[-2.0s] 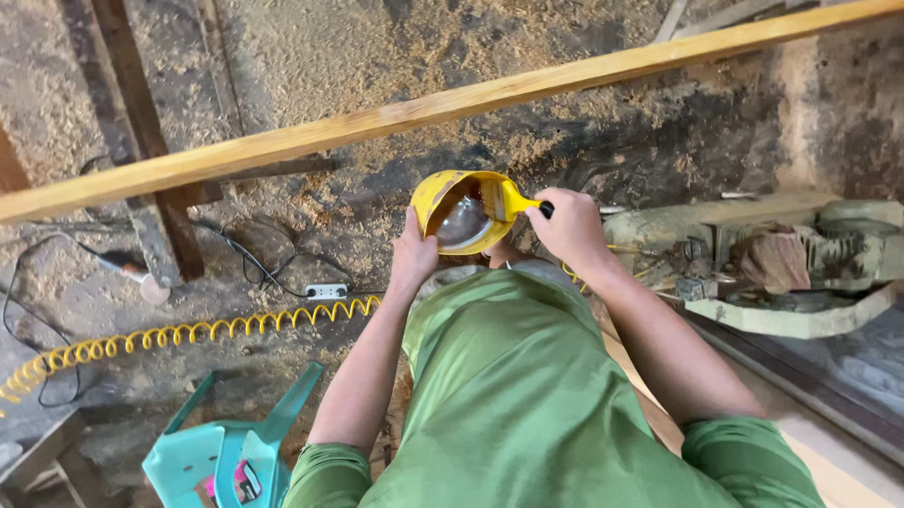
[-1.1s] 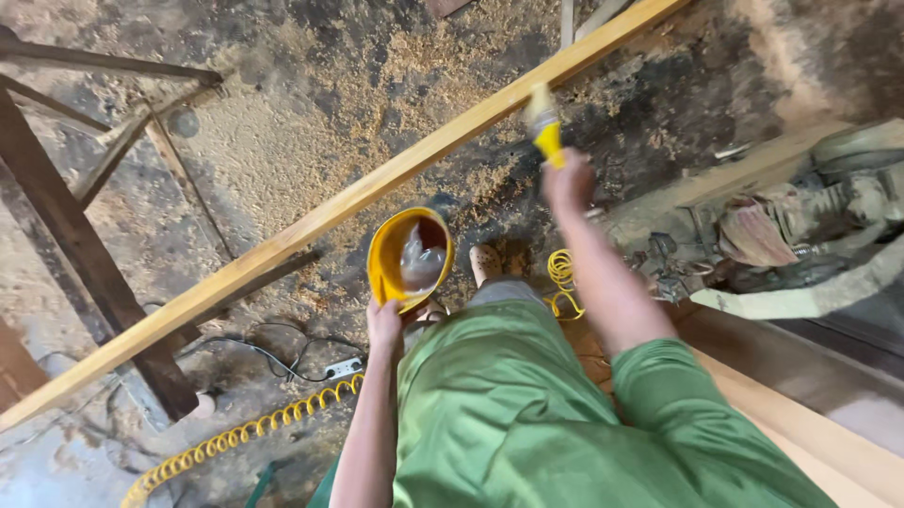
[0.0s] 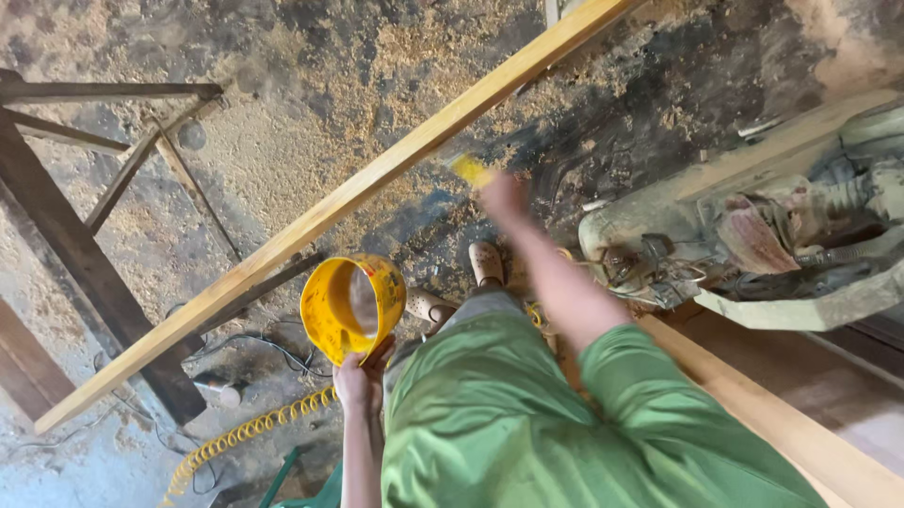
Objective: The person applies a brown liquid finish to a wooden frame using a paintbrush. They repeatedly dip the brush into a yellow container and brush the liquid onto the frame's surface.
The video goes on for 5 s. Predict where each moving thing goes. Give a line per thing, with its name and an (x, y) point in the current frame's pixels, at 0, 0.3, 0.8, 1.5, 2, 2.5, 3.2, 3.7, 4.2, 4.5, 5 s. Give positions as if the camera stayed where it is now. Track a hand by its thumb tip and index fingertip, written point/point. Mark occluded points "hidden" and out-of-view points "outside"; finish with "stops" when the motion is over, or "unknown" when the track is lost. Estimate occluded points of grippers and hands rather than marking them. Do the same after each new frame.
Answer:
yellow plastic container: (353, 308) (356, 320) (331, 339) (270, 382) (209, 405) (155, 425) (144, 433) (146, 436) (133, 443) (142, 431) (143, 433)
yellow-handled paintbrush: (468, 169) (645, 54) (351, 247) (300, 278) (344, 249) (238, 343) (204, 355) (361, 262) (279, 299) (403, 242) (239, 344)
left hand: (361, 353)/(361, 332) (363, 364)/(355, 343) (345, 381)/(337, 363) (270, 421)/(260, 395) (228, 432)/(232, 418) (177, 446)/(184, 429) (170, 452)/(181, 438) (170, 455)/(183, 436) (142, 467)/(157, 442) (161, 456)/(179, 436) (162, 456)/(179, 437)
right hand: (486, 183)/(481, 192) (630, 89)/(637, 84) (368, 267)/(372, 265) (327, 302)/(327, 292) (349, 266)/(345, 266) (260, 362)/(253, 346) (223, 376)/(218, 362) (358, 278)/(359, 276) (290, 334)/(283, 327) (396, 261)/(393, 251) (266, 363)/(257, 345)

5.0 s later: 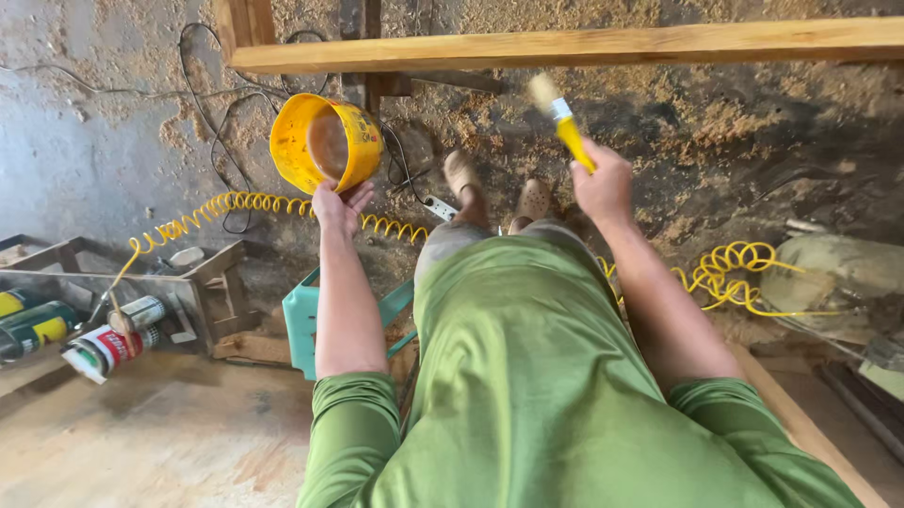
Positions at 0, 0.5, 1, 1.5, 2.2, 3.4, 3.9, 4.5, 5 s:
yellow plastic container: (325, 144) (327, 139) (322, 145) (322, 146) (326, 140) (332, 138) (340, 132) (325, 140) (320, 143)
yellow-handled paintbrush: (565, 123) (719, 126) (524, 107) (821, 130) (458, 106) (300, 136) (312, 138) (381, 105) (562, 116)
left hand: (333, 182)/(351, 173) (335, 179)/(349, 171) (330, 176)/(349, 168) (330, 178)/(349, 170) (330, 186)/(339, 177) (314, 175)/(299, 151) (319, 175)/(300, 150) (313, 181)/(319, 166) (306, 183)/(311, 164)
right hand: (577, 164)/(585, 138) (694, 162)/(703, 144) (531, 143)/(536, 118) (780, 154)/(793, 146) (469, 150)/(475, 125) (314, 151)/(318, 139) (330, 155)/(339, 151) (397, 142)/(399, 122) (537, 144)/(546, 132)

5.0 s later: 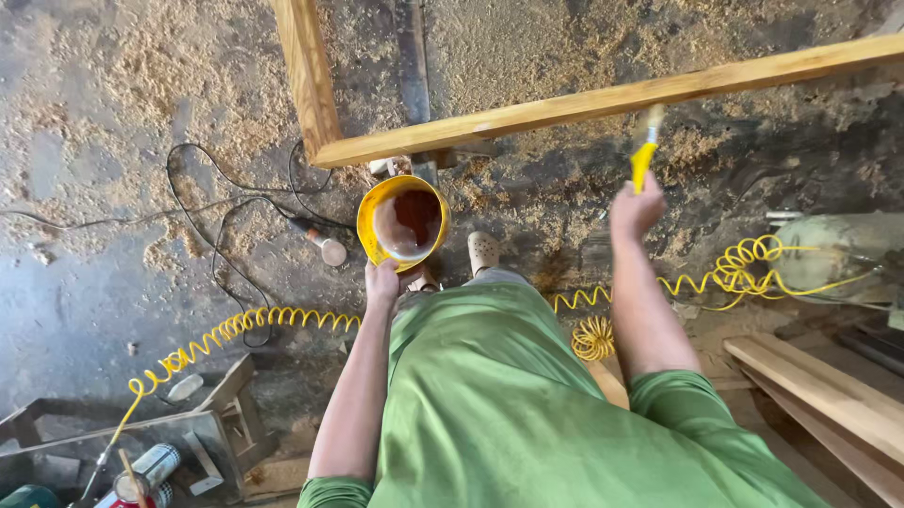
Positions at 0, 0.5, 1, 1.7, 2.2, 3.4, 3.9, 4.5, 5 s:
yellow plastic container: (403, 222) (389, 255) (393, 263) (386, 269) (387, 262) (328, 284) (314, 288) (302, 299) (319, 276)
yellow-handled paintbrush: (646, 151) (508, 167) (495, 176) (607, 138) (635, 139) (343, 203) (502, 176) (342, 199) (381, 202)
left hand: (395, 263)/(393, 244) (384, 297)/(381, 280) (390, 307)/(389, 289) (388, 312)/(392, 294) (382, 309)/(383, 291) (329, 328)/(329, 308) (308, 331)/(313, 312) (298, 343)/(302, 324) (310, 318)/(307, 294)
right hand: (624, 180)/(631, 167) (523, 189)/(519, 189) (504, 199)/(500, 196) (605, 173)/(607, 161) (626, 169)/(631, 160) (368, 229)/(364, 208) (490, 207)/(496, 193) (365, 223)/(364, 206) (393, 231)/(393, 214)

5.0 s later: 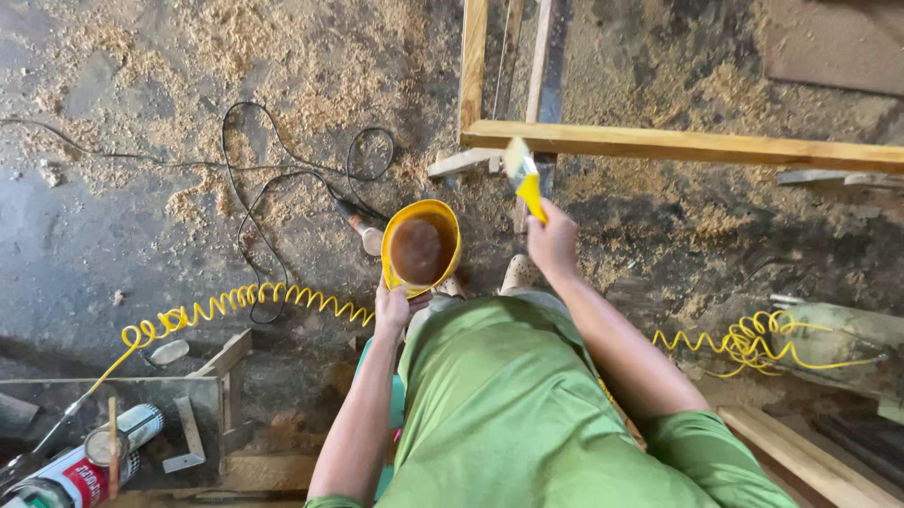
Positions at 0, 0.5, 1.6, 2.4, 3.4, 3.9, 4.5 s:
yellow plastic container: (421, 247) (425, 242) (652, 202) (680, 191) outside outside outside
yellow-handled paintbrush: (527, 183) (603, 179) (714, 179) (796, 266) outside outside outside
left hand: (403, 286)/(403, 262) (410, 287)/(411, 266) (508, 272)/(515, 261) (520, 245)/(524, 220) (800, 248)/(806, 248) outside outside
right hand: (532, 213)/(534, 197) (595, 198)/(595, 194) (704, 195)/(706, 190) (780, 280)/(780, 279) outside outside outside

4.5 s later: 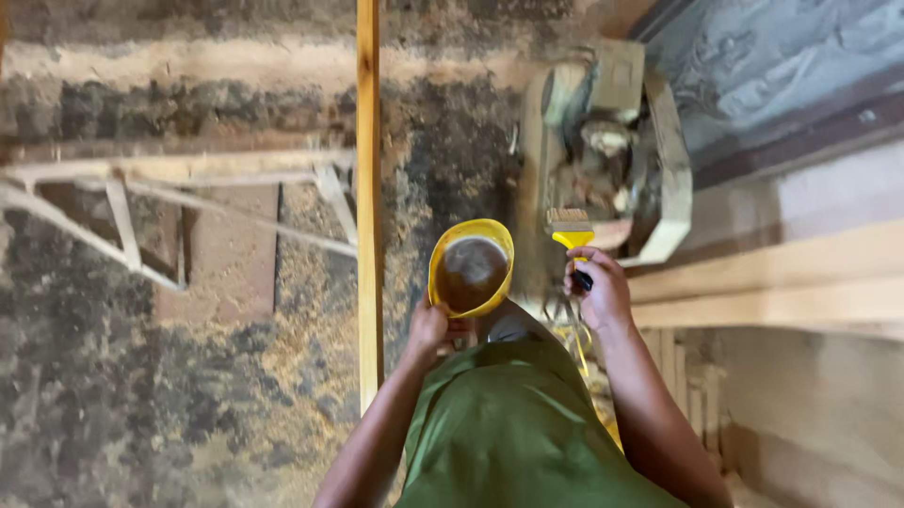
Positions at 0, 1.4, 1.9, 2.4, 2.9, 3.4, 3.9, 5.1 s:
yellow plastic container: (470, 268) outside outside outside stops
yellow-handled paintbrush: (573, 240) outside outside outside outside outside outside outside
left hand: (444, 308)/(442, 284) outside outside outside outside outside outside outside
right hand: (582, 264)/(574, 256) outside outside outside outside outside outside outside

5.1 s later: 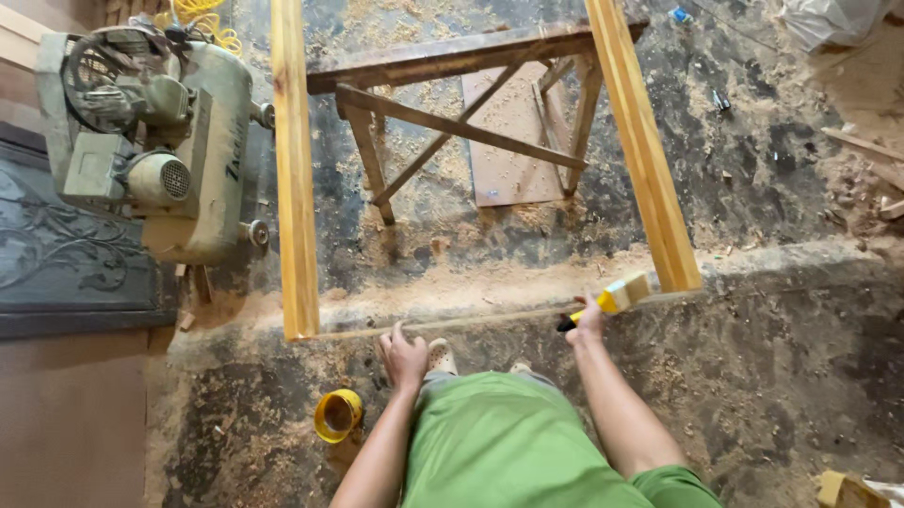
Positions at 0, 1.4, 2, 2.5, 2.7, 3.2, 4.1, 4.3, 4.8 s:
yellow-handled paintbrush: (613, 299) (602, 290) stops
left hand: (418, 338)/(400, 323) (467, 329)/(444, 326) stops
right hand: (593, 285)/(578, 291) (574, 292)/(576, 292) stops

